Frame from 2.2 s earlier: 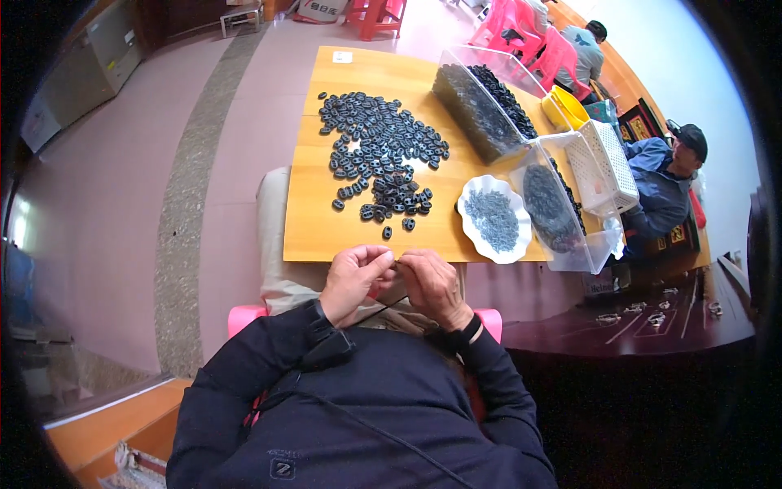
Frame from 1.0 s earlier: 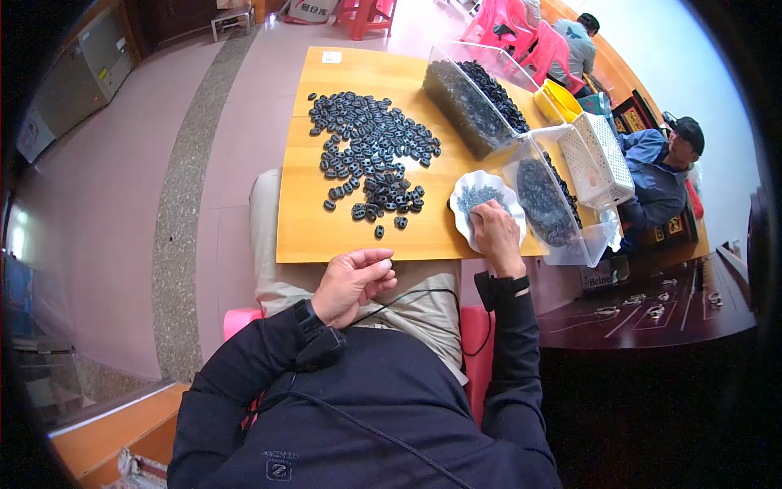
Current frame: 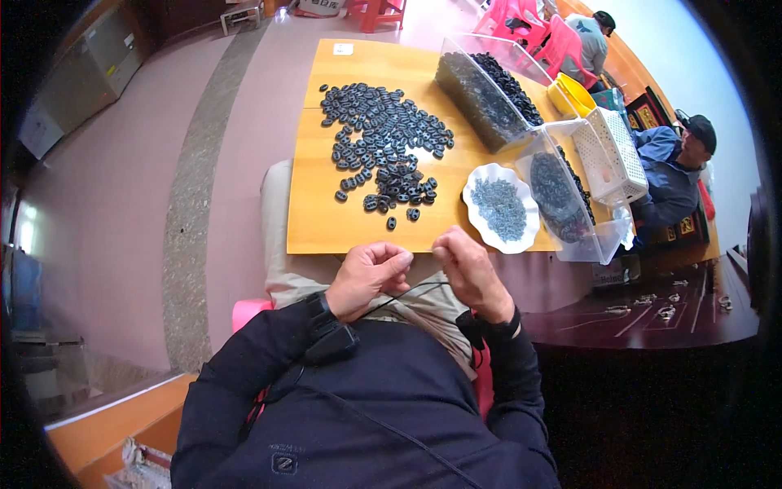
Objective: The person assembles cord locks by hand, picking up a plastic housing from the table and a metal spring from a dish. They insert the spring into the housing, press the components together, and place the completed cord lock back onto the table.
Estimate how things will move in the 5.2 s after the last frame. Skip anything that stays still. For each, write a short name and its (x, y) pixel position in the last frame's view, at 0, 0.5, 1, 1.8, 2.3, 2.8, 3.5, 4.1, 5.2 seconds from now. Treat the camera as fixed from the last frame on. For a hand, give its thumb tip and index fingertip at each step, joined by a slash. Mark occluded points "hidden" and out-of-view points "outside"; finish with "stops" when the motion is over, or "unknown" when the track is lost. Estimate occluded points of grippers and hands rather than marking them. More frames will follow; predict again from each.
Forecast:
right hand: (439, 250)/(441, 250) (415, 262)/(417, 256) (419, 259)/(417, 259) (467, 230)/(469, 219) (418, 257)/(415, 253) (416, 259)/(414, 252) stops

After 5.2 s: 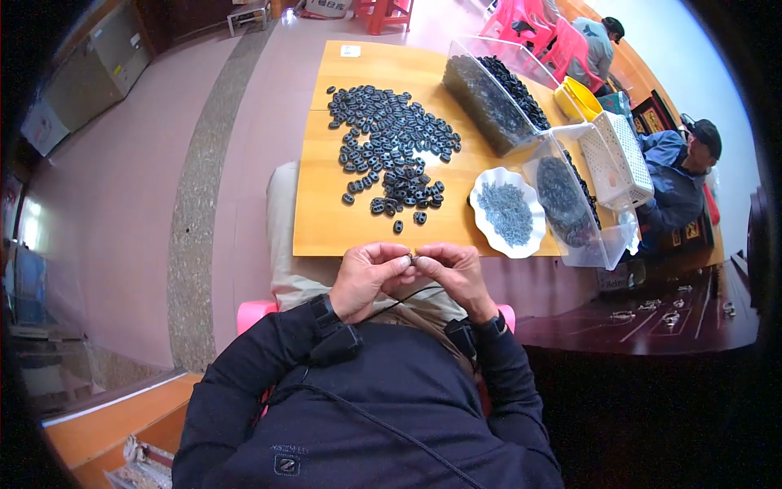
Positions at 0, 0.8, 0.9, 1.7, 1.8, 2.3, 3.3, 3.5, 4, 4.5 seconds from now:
black oval cord lock housing: (419, 218) (422, 223) (422, 226) (419, 244) (414, 247) (409, 250) (411, 249) (410, 249) (411, 245) (415, 243)
small black cord lock plunger: (412, 259) (404, 253) (404, 253) (404, 250) (405, 251) (406, 250) (409, 250) (406, 249) stops
left hand: (405, 259)/(409, 252) (399, 255)/(400, 248) (398, 255)/(400, 248) (398, 251)/(400, 243) (399, 249)/(401, 241) (399, 247)/(401, 241) (399, 248)/(402, 243) (398, 246)/(401, 242) stops
right hand: (421, 259)/(415, 253) (426, 230)/(434, 220) (426, 232)/(434, 222) (426, 248)/(421, 236) (422, 250)/(417, 238) (417, 258)/(409, 240) (417, 254)/(408, 245) (413, 259)/(407, 238) (414, 256)/(409, 234) (418, 252)/(415, 233)

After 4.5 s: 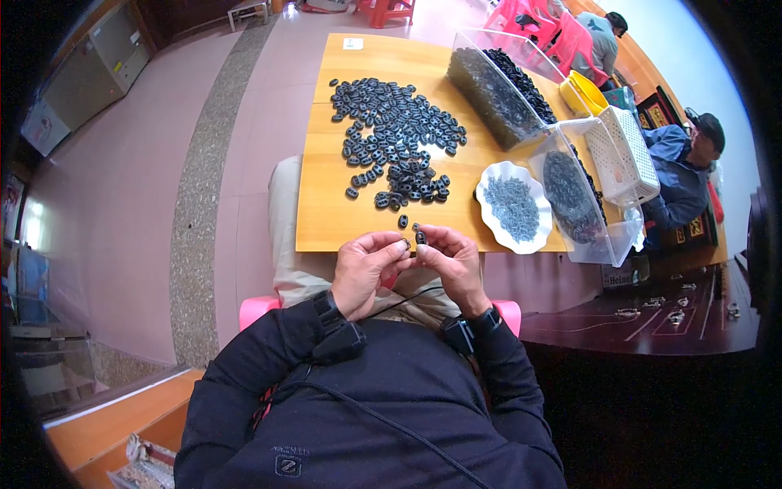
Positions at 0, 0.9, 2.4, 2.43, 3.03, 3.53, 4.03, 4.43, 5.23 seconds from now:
black oval cord lock housing: (420, 238) (415, 246) (413, 249) (413, 250) (421, 255) (427, 260) (565, 213) hidden hidden
left hand: (398, 245)/(400, 238) (401, 247)/(405, 241) (409, 250)/(413, 249) (407, 250)/(412, 249) (410, 253)/(418, 258) (415, 260)/(422, 263) (408, 254)/(414, 256) (408, 258)/(411, 259) (398, 244)/(402, 240)
right hand: (423, 248)/(419, 228) (420, 253)/(415, 235) (415, 260)/(409, 241) (414, 260)/(408, 241) (419, 265)/(422, 250) (428, 267)/(429, 251) (564, 219)/(569, 205) (618, 196)/(626, 186) (427, 248)/(423, 236)

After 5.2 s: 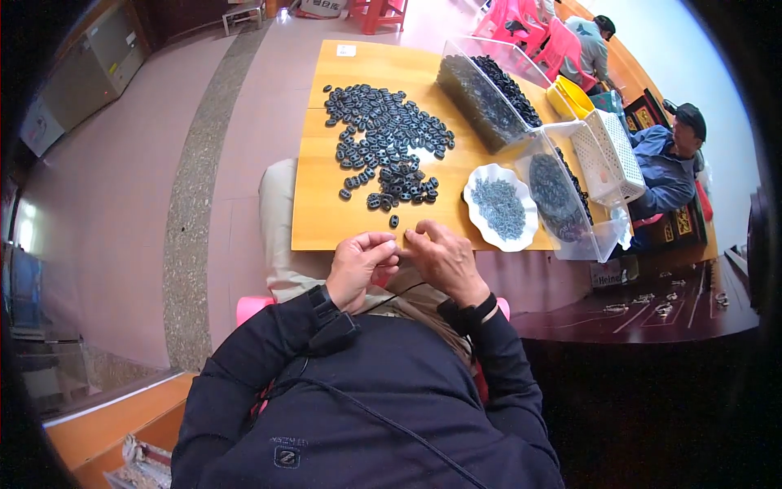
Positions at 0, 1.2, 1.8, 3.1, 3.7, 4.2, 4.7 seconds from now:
left hand: (390, 243)/(394, 239) (399, 249)/(401, 252) (400, 251)/(403, 252) (402, 251)/(405, 254) (405, 258)/(410, 254) (404, 251)/(413, 258) (402, 249)/(409, 257)
right hand: (417, 247)/(414, 235) (490, 231)/(491, 228) (499, 219)/(502, 222) (499, 217)/(503, 217) (454, 236)/(453, 234) (415, 256)/(415, 253) (414, 254)/(411, 250)

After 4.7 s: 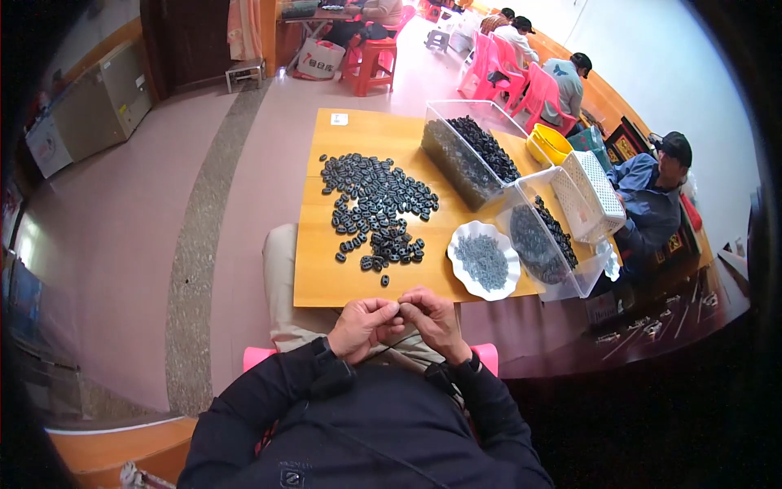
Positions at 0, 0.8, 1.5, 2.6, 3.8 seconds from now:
small black cord lock plunger: (399, 307) (396, 304) (396, 304) (394, 302) (381, 295)
left hand: (392, 303)/(399, 309) (389, 303)/(391, 298) (388, 304)/(391, 300) (387, 301)/(388, 296) (375, 294)/(377, 288)
right hand: (404, 307)/(401, 303) (404, 303)/(403, 301) (404, 304)/(402, 304) (405, 298)/(401, 295) (399, 295)/(400, 286)

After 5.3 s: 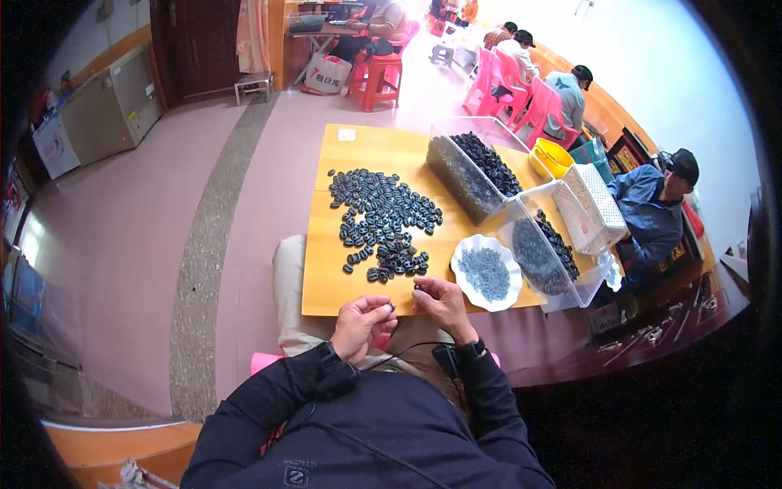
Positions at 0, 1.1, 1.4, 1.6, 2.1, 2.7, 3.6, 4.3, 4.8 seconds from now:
black oval cord lock housing: (417, 287) (413, 286) (414, 285) (414, 286) (412, 286) (407, 292) (394, 297) stops
right hand: (416, 291)/(414, 281) (414, 291)/(410, 280) (414, 290)/(411, 281) (415, 289)/(413, 282) (415, 290)/(411, 281) (410, 298)/(407, 286) (399, 304)/(398, 297) (400, 305)/(397, 296) (405, 300)/(400, 291)

